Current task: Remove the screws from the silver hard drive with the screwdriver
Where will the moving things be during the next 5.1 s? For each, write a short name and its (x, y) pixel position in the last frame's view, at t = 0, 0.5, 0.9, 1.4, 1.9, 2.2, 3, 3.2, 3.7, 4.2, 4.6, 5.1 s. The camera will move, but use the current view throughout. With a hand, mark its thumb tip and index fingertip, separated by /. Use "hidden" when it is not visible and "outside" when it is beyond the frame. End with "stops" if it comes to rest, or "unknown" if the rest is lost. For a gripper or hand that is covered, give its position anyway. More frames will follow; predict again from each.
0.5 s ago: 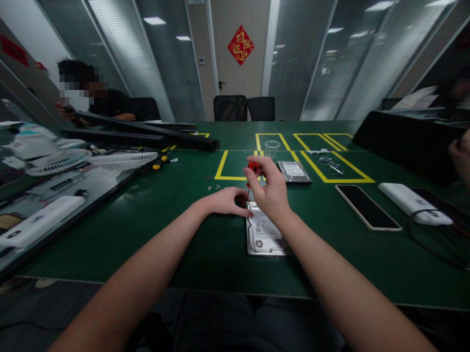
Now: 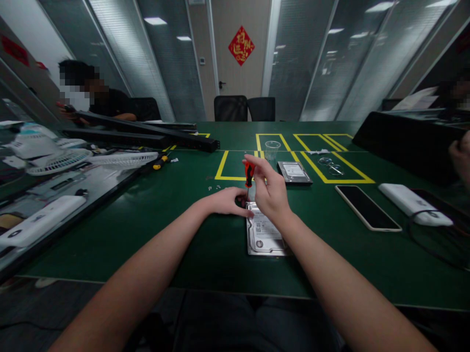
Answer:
right hand: (256, 170)/(244, 158) (253, 169)/(247, 159) (248, 172)/(246, 161) (254, 170)/(244, 160) (251, 170)/(245, 159) (249, 170)/(246, 160) (246, 172)/(245, 163) (250, 170)/(242, 160) (254, 169)/(244, 159) (249, 170)/(246, 160) (247, 172)/(245, 161) (255, 170)/(243, 159)

